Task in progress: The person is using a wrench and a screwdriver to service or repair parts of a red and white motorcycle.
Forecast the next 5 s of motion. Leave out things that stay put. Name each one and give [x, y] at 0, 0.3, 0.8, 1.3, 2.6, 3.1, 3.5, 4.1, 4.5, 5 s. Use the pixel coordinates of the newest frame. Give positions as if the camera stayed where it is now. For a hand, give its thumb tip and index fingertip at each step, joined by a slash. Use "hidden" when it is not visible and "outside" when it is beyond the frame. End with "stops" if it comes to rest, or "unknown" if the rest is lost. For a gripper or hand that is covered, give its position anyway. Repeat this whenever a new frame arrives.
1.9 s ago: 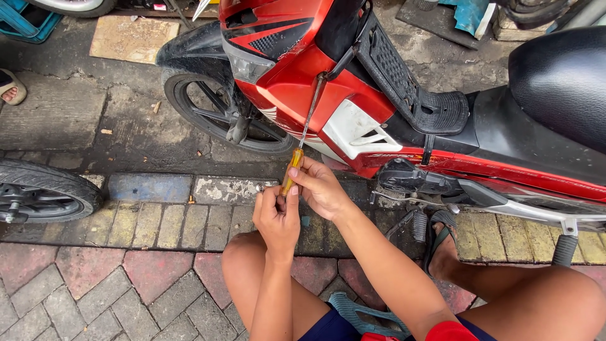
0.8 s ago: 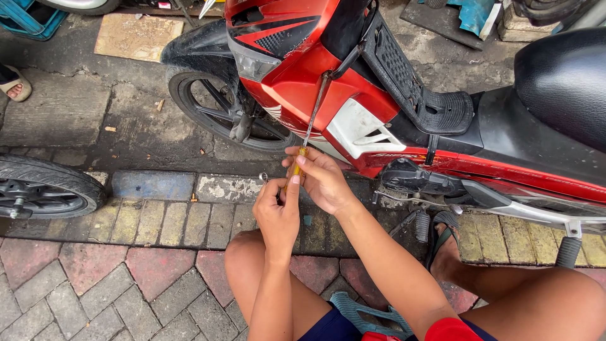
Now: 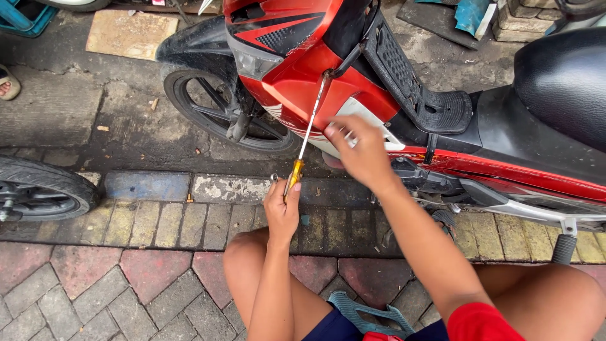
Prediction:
yellow-handled screwdriver: [306, 139] [308, 131] [305, 132] [307, 132] [310, 132] [311, 132] [313, 130] [332, 137] [364, 169] [372, 194]
small silver combination wrench: [276, 185] [283, 181] [282, 180] [281, 181] [284, 181] [286, 181] [288, 179] [308, 195] [361, 238] [407, 233]
small dark bolt: [329, 74] [330, 75] [329, 76] [331, 73] hidden hidden hidden [395, 112] [394, 210] [432, 253]
left hand: [295, 184]/[298, 191] [297, 179]/[304, 185] [294, 178]/[301, 188] [295, 178]/[302, 188] [297, 177]/[302, 189] [299, 175]/[303, 188] [299, 174]/[305, 188] [312, 184]/[319, 194] [360, 220]/[357, 225] [394, 220]/[400, 230]
right hand: [331, 131]/[327, 121] [336, 83]/[337, 74] [339, 75]/[336, 73] [336, 77]/[336, 66] [330, 76]/[335, 83] [329, 81]/[338, 88] [329, 91]/[340, 96] [399, 115]/[398, 115] [398, 216]/[397, 215] [428, 256]/[430, 253]

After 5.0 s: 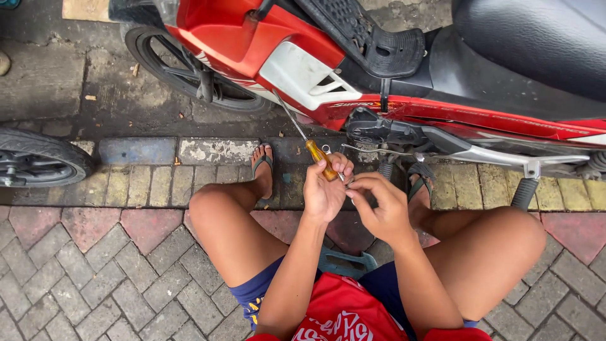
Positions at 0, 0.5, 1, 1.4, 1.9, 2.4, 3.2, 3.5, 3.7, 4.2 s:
yellow-handled screwdriver: [304, 136] [326, 140] [373, 170] [376, 167] [350, 178] [370, 170] [338, 175] [356, 153] [371, 114] [351, 47]
small silver combination wrench: [338, 172] [354, 186] [358, 236] [320, 192] [328, 177] [333, 163] [300, 168] [285, 157] [281, 146] [285, 146]
left hand: [325, 160]/[332, 170] [334, 165]/[339, 177] [359, 198]/[354, 220] [297, 164]/[306, 189] [294, 158]/[306, 149] [292, 163]/[304, 178] [289, 152]/[301, 157] [285, 138]/[290, 146] [282, 125]/[288, 137] [282, 128]/[287, 138]
right hand: [348, 190]/[349, 187] [369, 185]/[366, 185] [358, 169]/[350, 175] [359, 169]/[359, 180] [334, 187]/[337, 190] [346, 177]/[346, 180] [319, 180]/[318, 180] [339, 156]/[338, 148] [356, 128]/[354, 120] [330, 68]/[337, 57]

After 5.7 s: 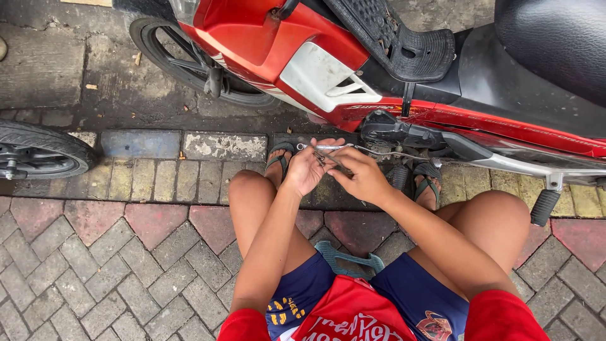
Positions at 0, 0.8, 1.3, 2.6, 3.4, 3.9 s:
left hand: [313, 138]/[333, 140] [318, 144]/[336, 147] [324, 149]/[336, 154] stops

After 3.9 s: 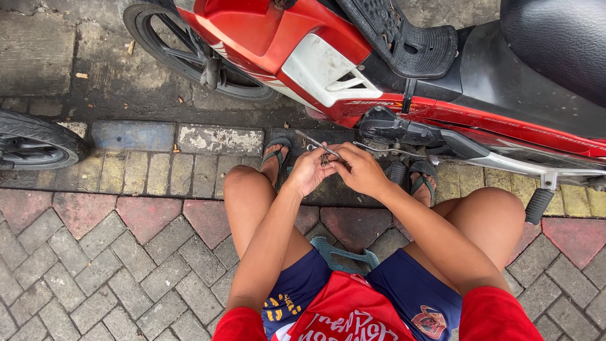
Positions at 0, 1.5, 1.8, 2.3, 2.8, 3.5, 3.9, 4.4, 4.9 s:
yellow-handled screwdriver: [338, 157] [337, 162] [337, 160] [337, 162] [347, 148] [380, 140] [371, 153] [389, 145] [377, 133]
right hand: [332, 163]/[331, 160] [331, 165]/[331, 162] [331, 165]/[331, 161] [333, 164]/[329, 161] [342, 153]/[338, 151] [372, 153]/[369, 148] [361, 166]/[358, 157] [377, 153]/[375, 143] [375, 140]/[365, 138]

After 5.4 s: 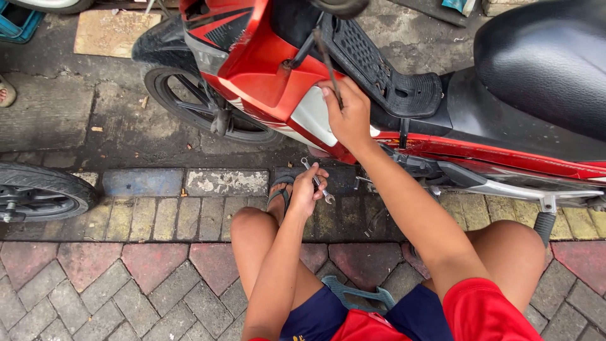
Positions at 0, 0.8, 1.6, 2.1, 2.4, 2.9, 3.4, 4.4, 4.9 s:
yellow-handled screwdriver: [334, 83] [298, 73] [292, 81] [305, 98] [344, 135] [391, 180] [381, 193] [366, 196] [372, 192]
small silver combination wrench: [317, 180] [313, 174] [312, 175] [314, 174] [318, 176] [326, 188] [357, 187] [347, 183] [342, 183]
left hand: [316, 164]/[327, 174] [312, 156]/[322, 169] [310, 157]/[319, 170] [311, 157]/[322, 167] [317, 160]/[326, 169] [320, 174]/[334, 181] [356, 180]/[367, 178] [346, 177]/[353, 182] [341, 175]/[347, 183]
right hand: [325, 87]/[318, 85] [300, 65]/[294, 54] [301, 70]/[295, 61] [307, 84]/[296, 70] [353, 165]/[347, 165] [392, 187]/[386, 184] [367, 201]/[365, 197] [363, 203]/[359, 201] [367, 199]/[361, 197]

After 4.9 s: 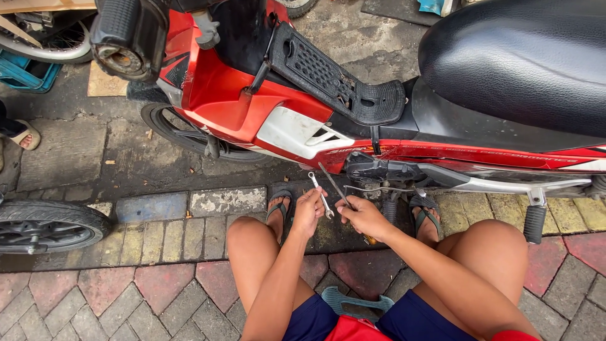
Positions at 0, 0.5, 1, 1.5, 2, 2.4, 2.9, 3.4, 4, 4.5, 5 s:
yellow-handled screwdriver: [347, 202] [352, 198] [371, 181] [371, 182] [367, 186] [366, 185] [366, 187] [349, 202] stops
small silver combination wrench: [321, 195] [316, 195] [312, 197] [306, 200] [309, 201] [311, 201] [311, 199] [323, 204] stops
left hand: [319, 188]/[326, 195] [313, 184]/[320, 195] [311, 186]/[317, 196] [313, 184]/[310, 203] [317, 191]/[327, 190] [323, 195]/[332, 185] [325, 198]/[332, 182] [336, 204]/[343, 188] [338, 206]/[346, 194] stops
right hand: [341, 209]/[337, 208] [343, 204]/[341, 197] [361, 188]/[359, 179] [360, 190]/[359, 181] [356, 195]/[354, 187] [356, 195]/[354, 188] [356, 196]/[354, 188] [340, 211]/[340, 207] stops

